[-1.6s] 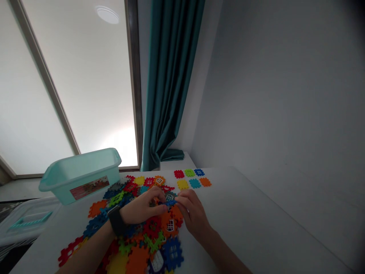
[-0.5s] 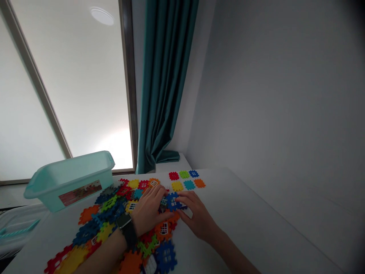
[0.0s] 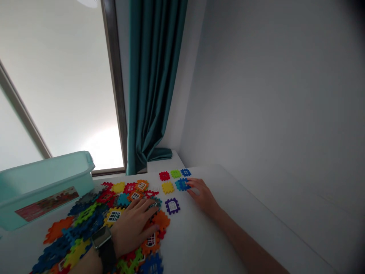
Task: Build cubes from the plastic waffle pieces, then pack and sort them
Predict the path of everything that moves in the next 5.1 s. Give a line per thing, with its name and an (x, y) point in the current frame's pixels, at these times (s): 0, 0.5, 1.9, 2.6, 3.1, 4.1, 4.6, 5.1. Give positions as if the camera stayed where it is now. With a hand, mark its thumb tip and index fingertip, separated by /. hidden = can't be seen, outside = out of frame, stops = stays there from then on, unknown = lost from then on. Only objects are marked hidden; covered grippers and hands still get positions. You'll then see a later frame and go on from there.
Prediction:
blue square waffle piece: (182, 185) (188, 171) (187, 172) stops
left hand: (158, 226)/(162, 213) (155, 227)/(161, 214) (153, 220)/(158, 207) (152, 219)/(157, 207) (151, 219)/(156, 207) (144, 215)/(150, 204) (142, 214)/(147, 205) (142, 211)/(145, 204)
right hand: (188, 190)/(186, 185) (193, 175)/(191, 171) (190, 175)/(188, 171) (190, 175)/(188, 171) (190, 176)/(188, 171) (183, 184)/(180, 182) (155, 207)/(154, 204) (149, 212)/(152, 204)

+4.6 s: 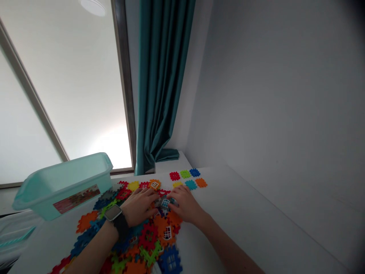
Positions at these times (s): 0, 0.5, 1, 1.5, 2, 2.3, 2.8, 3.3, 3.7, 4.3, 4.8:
grey waffle piece with white window: (165, 203) (164, 203) (164, 203) (164, 204) (163, 200) (164, 198) (165, 193) stops
left hand: (158, 210)/(161, 202) (158, 208)/(160, 201) (156, 210)/(160, 203) (155, 210)/(158, 204) (157, 211)/(162, 192) (159, 207)/(162, 191) (160, 203)/(163, 186) stops
right hand: (169, 205)/(167, 202) (163, 209)/(165, 202) (166, 210)/(165, 200) (168, 211)/(164, 199) (169, 209)/(162, 193) (170, 208)/(164, 191) (170, 195)/(172, 180) (168, 197)/(172, 183) (169, 194)/(170, 196) (168, 194)/(170, 195) (169, 195)/(169, 191)

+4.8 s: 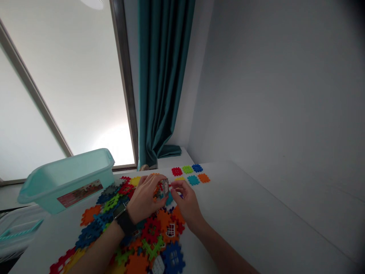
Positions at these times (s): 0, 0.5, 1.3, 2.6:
grey waffle piece with white window: (165, 188) (167, 188) (167, 189) (173, 182)
right hand: (171, 189)/(171, 186) (172, 189)/(174, 180) (173, 192)/(173, 181) (178, 189)/(175, 182)

